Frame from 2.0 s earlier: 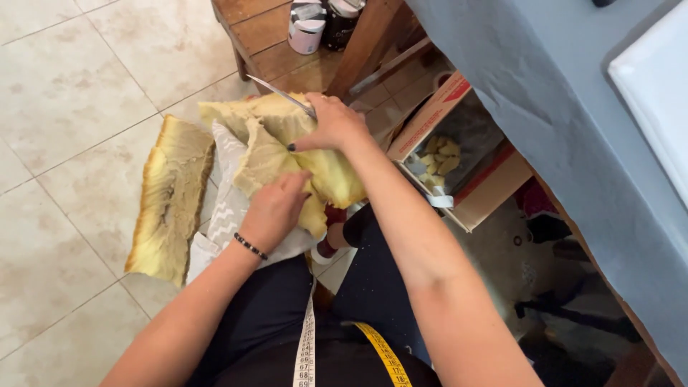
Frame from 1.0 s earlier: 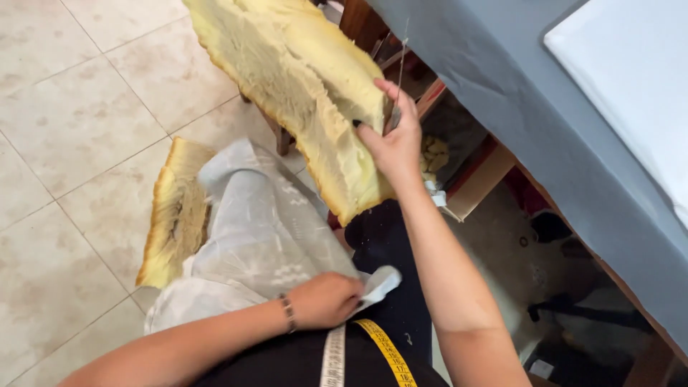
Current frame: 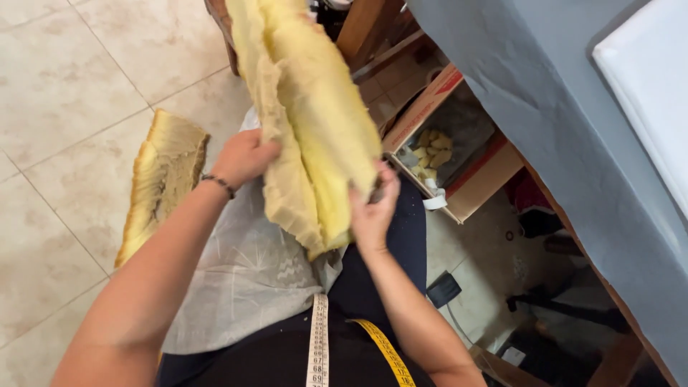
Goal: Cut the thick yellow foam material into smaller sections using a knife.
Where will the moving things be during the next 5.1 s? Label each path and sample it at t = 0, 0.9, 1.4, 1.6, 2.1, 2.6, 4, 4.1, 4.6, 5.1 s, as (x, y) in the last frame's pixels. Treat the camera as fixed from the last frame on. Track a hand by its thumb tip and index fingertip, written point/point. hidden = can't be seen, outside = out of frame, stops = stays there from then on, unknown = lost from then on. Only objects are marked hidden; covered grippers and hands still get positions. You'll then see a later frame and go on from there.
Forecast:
kitchen knife: (377, 189) (304, 159) (296, 170) (316, 213) (361, 257) (282, 119) (257, 110) (256, 114) (309, 198) (275, 128)
thick yellow foam block: (320, 118) (308, 101) (309, 111) (314, 128) (313, 114) (308, 101) (297, 92) (299, 99) (302, 106) (304, 99)
thin yellow foam slice: (277, 145) (254, 151) (255, 158) (257, 157) (253, 150) (249, 154) (221, 147) (221, 153) (230, 160) (222, 149)
left hand: (284, 145)/(276, 146) (248, 182)/(216, 139) (242, 183)/(256, 147) (241, 185)/(250, 148) (243, 196)/(252, 156) (243, 201)/(246, 157) (237, 212)/(238, 167) (234, 211)/(234, 164) (240, 213)/(239, 172) (237, 218)/(237, 177)
right hand: (349, 182)/(376, 165) (326, 187)/(311, 163) (319, 201)/(305, 178) (332, 246)/(322, 220) (380, 272)/(373, 261) (313, 158)/(297, 132) (276, 136)/(262, 111) (284, 146)/(265, 123) (336, 238)/(320, 212) (302, 170)/(288, 141)

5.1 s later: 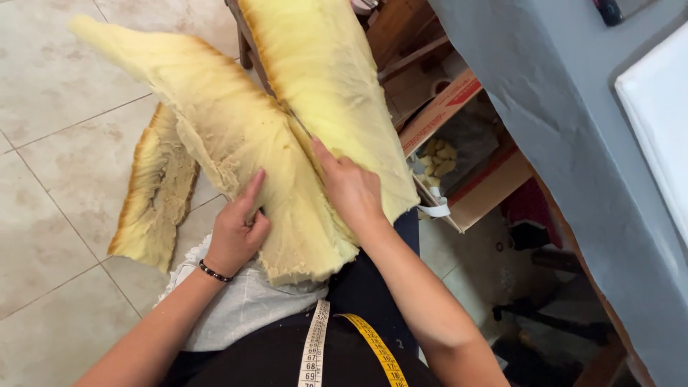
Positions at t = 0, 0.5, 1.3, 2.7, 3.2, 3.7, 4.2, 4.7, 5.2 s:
kitchen knife: (303, 128) (334, 209) (430, 163) (421, 122) (424, 150) (464, 168) (439, 220) (433, 235) (454, 172)
thick yellow foam block: (335, 102) (343, 125) (326, 107) (336, 106) (338, 117) (363, 68) (403, 168) (394, 179) (389, 184)
thin yellow foam slice: (247, 145) (257, 157) (259, 174) (206, 169) stops
left hand: (257, 215)/(262, 174) (258, 211)/(262, 174) (246, 204)/(247, 161) (201, 155)/(196, 143) (319, 112)/(306, 108) (336, 129)/(331, 70) (361, 169)/(369, 136) (356, 164)/(371, 123) (399, 129)/(376, 151)
right hand: (326, 172)/(315, 142) (350, 256)/(342, 225) (447, 176)/(437, 151) (414, 116)/(415, 128) (409, 146)/(405, 125) (443, 169)/(456, 140) (420, 216)/(417, 205) (417, 233)/(432, 215) (481, 225)/(476, 193)

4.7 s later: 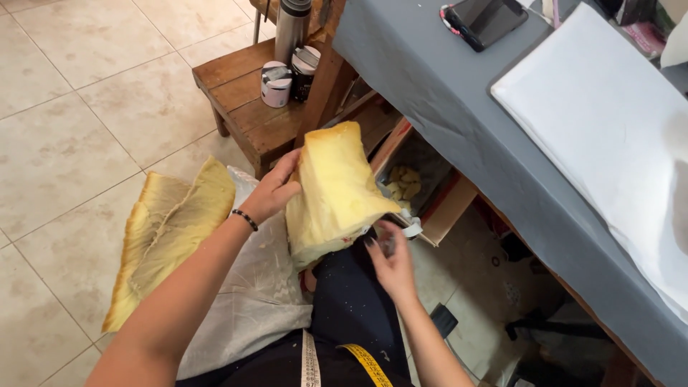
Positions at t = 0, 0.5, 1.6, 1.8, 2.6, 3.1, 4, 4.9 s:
kitchen knife: (385, 241) (360, 168) (318, 144) (334, 165) (345, 192) (349, 189) (333, 180) (359, 259)
thick yellow foam block: (335, 193) (325, 196) (322, 197) (322, 195) (321, 186) (326, 182) (326, 170) (328, 182)
left hand: (297, 186)/(305, 149) (321, 146)/(310, 170) (331, 154)/(330, 164) (324, 147)/(323, 160) (332, 162)/(317, 185) (326, 158)/(320, 174) (315, 145)/(310, 159) (326, 149)/(309, 166)
right hand: (369, 241)/(380, 222) (395, 210)/(382, 182) (337, 161)/(332, 154) (358, 195)/(350, 182) (369, 229)/(360, 204) (379, 235)/(367, 213) (346, 213)/(341, 195) (382, 310)/(374, 287)

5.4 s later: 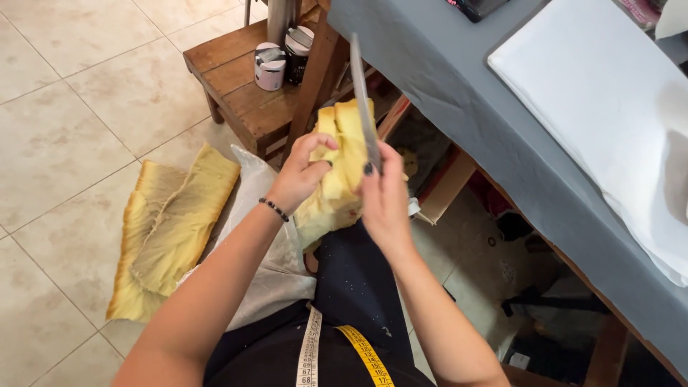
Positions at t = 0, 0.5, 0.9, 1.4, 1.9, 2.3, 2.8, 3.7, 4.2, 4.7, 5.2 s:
kitchen knife: (364, 113) (378, 114) (353, 167) (349, 172) (354, 191) (353, 213) (366, 135) (335, 153) (340, 179) (373, 215) (338, 162)
left hand: (328, 165)/(335, 142) (343, 161)/(335, 152) (339, 159)/(333, 153) (339, 157)/(334, 151) (336, 158)/(329, 152) (327, 147)/(320, 142) (340, 138)/(324, 133) (321, 141)/(312, 135) (320, 141)/(313, 135) (313, 149)/(318, 120) (325, 165)/(312, 156)
right hand: (372, 168)/(376, 142) (387, 166)/(398, 134) (375, 205)/(361, 179) (369, 213)/(359, 187) (366, 225)/(356, 198) (369, 254)/(356, 223) (383, 200)/(382, 169) (353, 185)/(341, 163) (355, 216)/(343, 186) (404, 260)/(407, 212) (366, 216)/(350, 182)

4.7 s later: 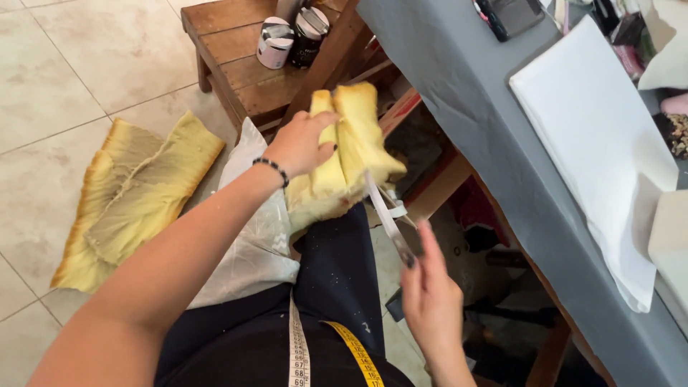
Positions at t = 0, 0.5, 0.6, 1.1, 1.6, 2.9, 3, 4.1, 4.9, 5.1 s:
kitchen knife: (388, 220) (366, 163) (349, 153) (335, 120) (350, 220) (312, 24) (303, 28) (384, 151) (337, 125) (325, 116)
thick yellow foam block: (342, 158) (350, 164) (347, 164) (341, 159) (353, 170) (333, 145) (332, 144) (346, 150) (321, 138) (316, 137)
left hand: (333, 144)/(340, 116) (337, 162)/(324, 150) (334, 161)/(322, 151) (331, 159)/(325, 147) (337, 156)/(332, 145) (299, 106)/(290, 82) (302, 101)/(294, 81) (324, 141)/(346, 103) (315, 116)/(315, 105) (305, 113)/(306, 108)
right hand: (413, 268)/(422, 223) (384, 221)/(376, 185) (361, 197)/(357, 170) (345, 151)/(340, 132) (355, 264)/(353, 229) (341, 89)/(362, 61) (334, 89)/(354, 60) (366, 152)/(374, 146) (344, 167)/(340, 135) (327, 155)/(323, 122)

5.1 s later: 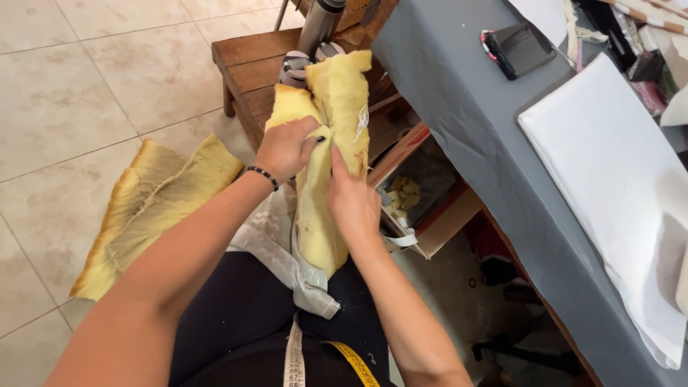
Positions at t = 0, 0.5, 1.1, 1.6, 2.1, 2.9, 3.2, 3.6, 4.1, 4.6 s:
kitchen knife: (332, 143) (350, 229) (344, 159) (320, 121) (338, 127) (337, 212) (342, 263) (378, 210) (332, 95) (332, 131)
thick yellow foam block: (325, 161) (326, 157) (331, 162) (327, 163) (338, 165) (344, 163) (345, 165) (335, 172) (334, 162) (324, 160)
left hand: (315, 139)/(316, 134) (321, 113)/(295, 128) (333, 152)/(324, 126) (325, 145)/(313, 135) (343, 151)/(336, 142) (319, 148)/(319, 135) (334, 125)/(318, 146) (318, 135)/(306, 89) (337, 146)/(320, 116) (318, 152)/(305, 122)
right hand: (334, 180)/(330, 148) (374, 289)/(366, 254) (360, 202)/(352, 175) (332, 147)/(327, 130) (349, 157)/(343, 139) (349, 256)/(343, 227) (365, 320)/(354, 285) (401, 278)/(398, 242) (343, 125)/(331, 91) (362, 168)/(349, 145)

